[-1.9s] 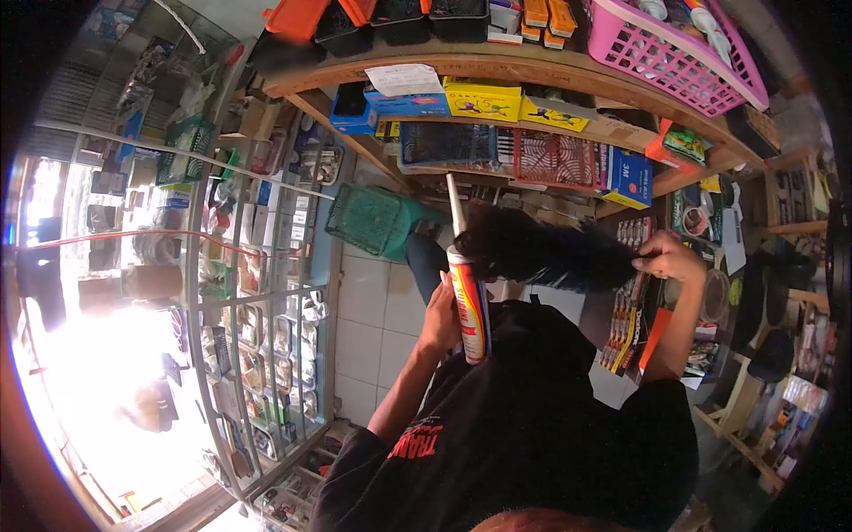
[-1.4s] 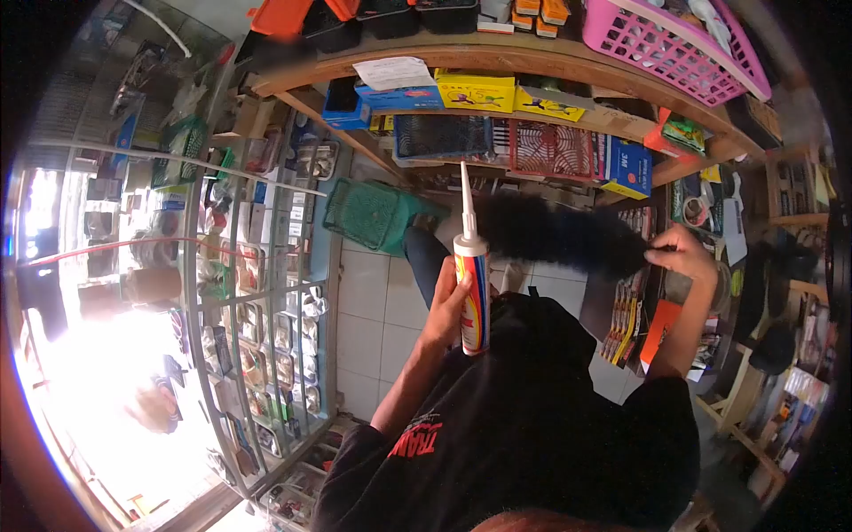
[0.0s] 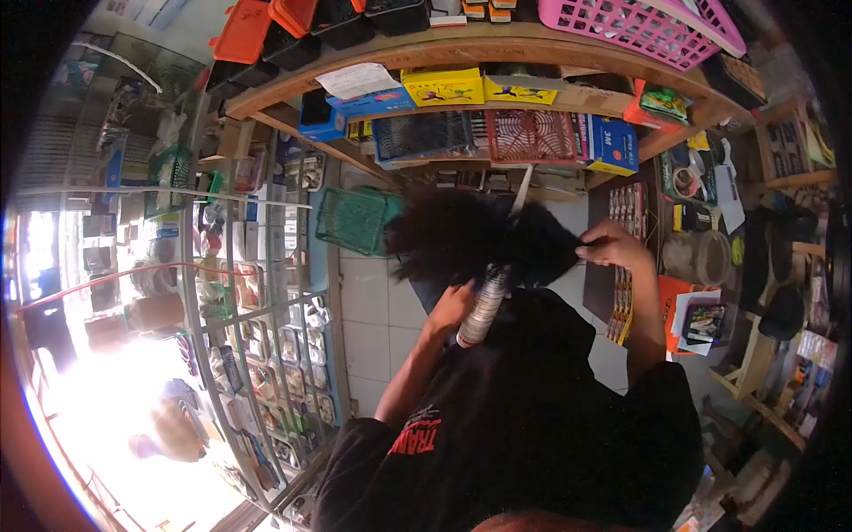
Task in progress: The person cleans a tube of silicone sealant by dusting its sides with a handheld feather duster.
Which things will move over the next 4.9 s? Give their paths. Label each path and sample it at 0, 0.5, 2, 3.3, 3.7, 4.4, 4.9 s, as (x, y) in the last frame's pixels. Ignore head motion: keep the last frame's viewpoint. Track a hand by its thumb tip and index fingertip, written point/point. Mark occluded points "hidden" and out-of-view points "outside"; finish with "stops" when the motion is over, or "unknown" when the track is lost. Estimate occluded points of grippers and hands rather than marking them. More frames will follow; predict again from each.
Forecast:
white silicone sealant tube: (490, 295) (485, 305) (474, 295) (460, 290) (458, 291) (463, 286) (462, 285)
black feather duster: (493, 239) (461, 238) (411, 227) (413, 216) (426, 231) (419, 222) (426, 225)
left hand: (480, 287)/(486, 277) (476, 270)/(490, 267) (462, 253)/(487, 274) (462, 257)/(470, 266) (455, 259)/(469, 266) (440, 248)/(463, 248) (440, 249)/(463, 247)
right hand: (579, 252)/(593, 263) (560, 252)/(567, 259) (524, 272)/(529, 246) (534, 262)/(531, 253) (551, 246)/(544, 262) (538, 244)/(530, 255) (547, 244)/(536, 252)

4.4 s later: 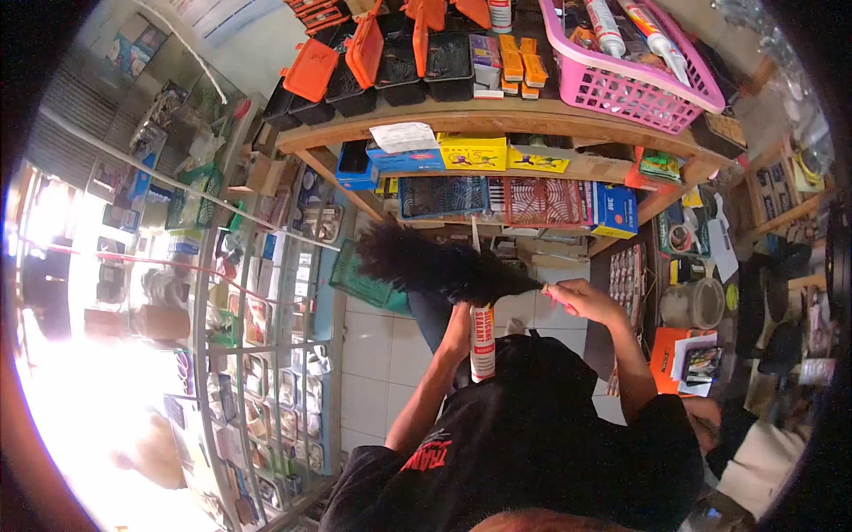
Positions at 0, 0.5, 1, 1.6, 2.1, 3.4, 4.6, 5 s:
white silicone sealant tube: (482, 330) (481, 330) (478, 328) (502, 336) (497, 327) (489, 328) stops
black feather duster: (450, 267) (455, 271) (477, 274) (480, 288) (531, 287) (537, 298) (546, 297) (544, 295)
left hand: (464, 295)/(484, 296) (463, 296)/(483, 296) (458, 287)/(479, 286) (482, 299)/(494, 285) (450, 281)/(493, 273) (452, 280)/(494, 278) (467, 280)/(489, 280) (469, 288)/(492, 287)
right hand: (554, 289)/(545, 301) (561, 289)/(550, 299) (583, 304)/(573, 309) (562, 306)/(550, 298) (609, 313)/(598, 305) (610, 313)/(604, 316) (615, 310)/(607, 310) (610, 321)/(602, 322)

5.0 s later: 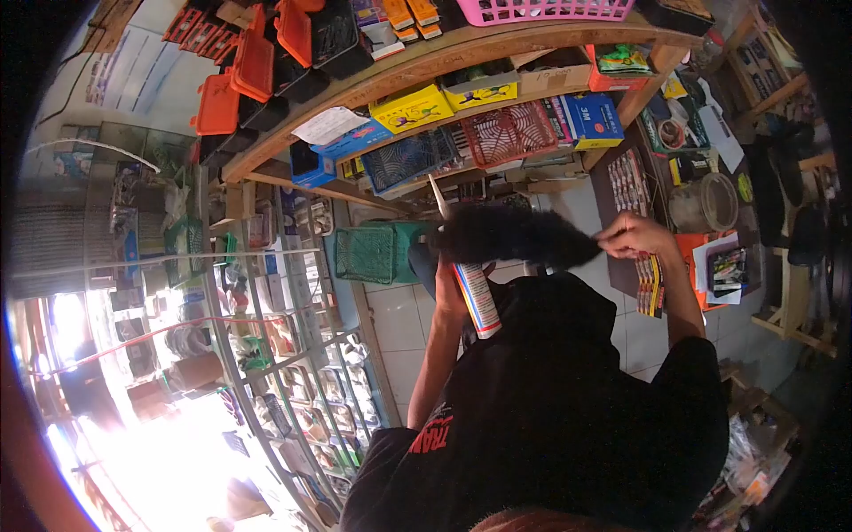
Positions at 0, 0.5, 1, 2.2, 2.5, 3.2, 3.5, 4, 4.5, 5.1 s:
white silicone sealant tube: (471, 282) (461, 264) (458, 266) (452, 273) (453, 273) (454, 270) (453, 280) (459, 284) (456, 250) (457, 245)
black feather duster: (524, 237) (526, 284) (523, 284) (502, 222) (505, 226) (506, 218) (504, 250) (504, 250) (514, 276) (515, 274)
right hand: (605, 249)/(598, 252) (598, 253)/(590, 254) (593, 256)/(589, 260) (577, 240)/(568, 238) (579, 243)/(570, 241) (581, 239)/(572, 237) (581, 243)/(576, 247) (590, 254)/(591, 261) (591, 250)/(580, 250) (595, 256)/(586, 256)

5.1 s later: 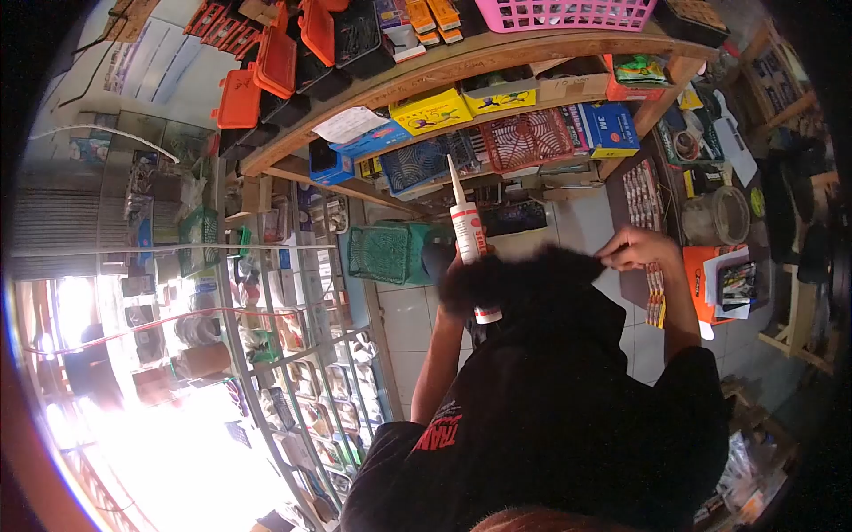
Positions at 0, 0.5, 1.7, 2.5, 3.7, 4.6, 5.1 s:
white silicone sealant tube: (471, 247) (474, 292) (470, 291) (433, 241) (295, 237) stops
black feather duster: (527, 279) (525, 261) (517, 263) (519, 296) (474, 247) (465, 255) (460, 240)
left hand: (465, 246)/(486, 243) (460, 249)/(489, 247) (455, 255)/(471, 250) (413, 227)/(445, 222) (259, 249)/(276, 221) stops
right hand: (607, 264)/(598, 264) (602, 253)/(592, 253) (600, 266)/(591, 264) (586, 270)/(592, 272) (561, 269)/(566, 278) (555, 277)/(566, 288) (548, 266)/(547, 271)

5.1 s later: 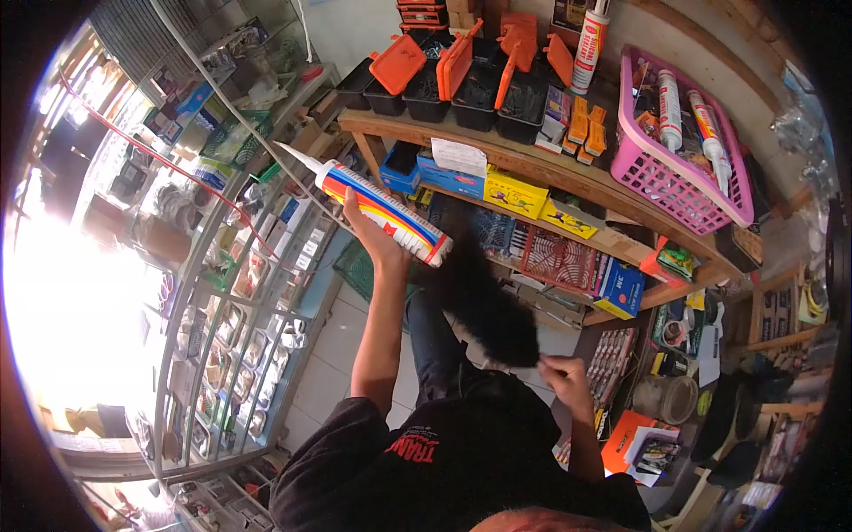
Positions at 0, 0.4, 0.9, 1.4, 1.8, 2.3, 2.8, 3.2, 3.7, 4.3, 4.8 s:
white silicone sealant tube: (379, 211) (377, 206) (354, 191) (371, 195) (368, 196) (360, 196) (416, 244) (457, 272) (462, 258) (453, 286) (398, 257)
black feather duster: (487, 306) (496, 312) (559, 285) (483, 295) (485, 286) (471, 330) (578, 283) (619, 283) (597, 325) (552, 335) (571, 311)
left hand: (346, 193)/(373, 188) (346, 185)/(375, 186) (318, 171)/(347, 165) (333, 173)/(366, 169) (329, 177)/(359, 176) (325, 173)/(358, 167) (430, 286)/(418, 207) (477, 324)/(448, 230) (478, 298)/(448, 231) (461, 314)/(443, 252) (428, 289)/(382, 223)
right hand: (543, 364)/(539, 368) (554, 363)/(553, 374) (582, 359)/(586, 375) (538, 356)/(535, 363) (532, 359)/(525, 356) (531, 389)/(545, 398) (608, 360)/(614, 371) (623, 370)/(626, 362) (642, 398)/(650, 407) (631, 392)/(635, 379) (637, 382)/(640, 377)

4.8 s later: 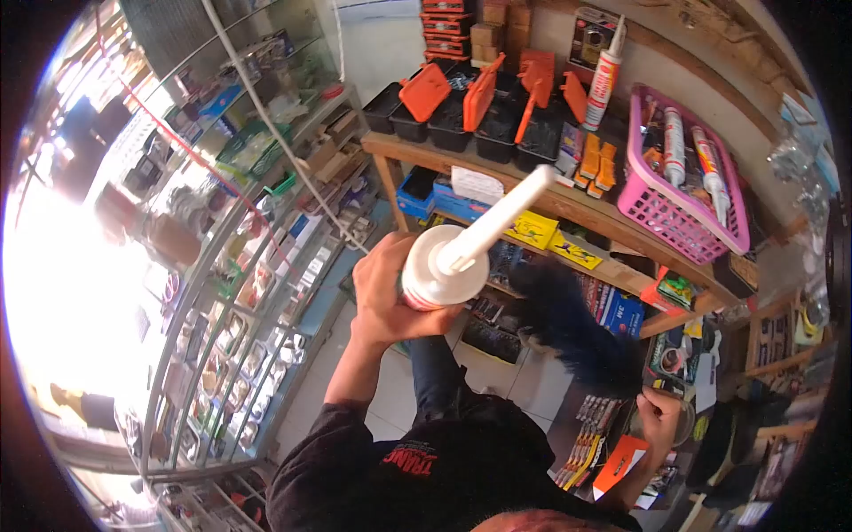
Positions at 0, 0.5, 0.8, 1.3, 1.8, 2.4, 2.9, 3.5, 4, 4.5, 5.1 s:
white silicone sealant tube: (437, 273) (499, 281) (545, 332) (515, 301) (496, 263) (496, 284) (515, 291) (627, 129) (614, 77) (610, 80) (605, 91)
black feather duster: (579, 332) (509, 428) (462, 403) (473, 382) (529, 344) (706, 153) (701, 159) (707, 163) stops
left hand: (461, 304)/(424, 240) (509, 313)/(493, 245) (544, 355)/(546, 299) (529, 333)/(512, 269) (511, 276)/(492, 243) (512, 296)/(497, 277) (529, 288)/(521, 273) (616, 157)/(612, 109) (610, 100)/(598, 77) (617, 168)/(610, 136) (620, 196)/(619, 154)
right hand: (639, 400)/(641, 396) (604, 427)/(624, 391) (574, 413)/(571, 361) (578, 396)/(585, 332) (642, 355)/(673, 340) (730, 205)/(737, 187) (708, 187)/(728, 154) (626, 156)/(640, 93) (615, 85)/(622, 55) (602, 79)/(615, 60) (602, 82)/(638, 62)

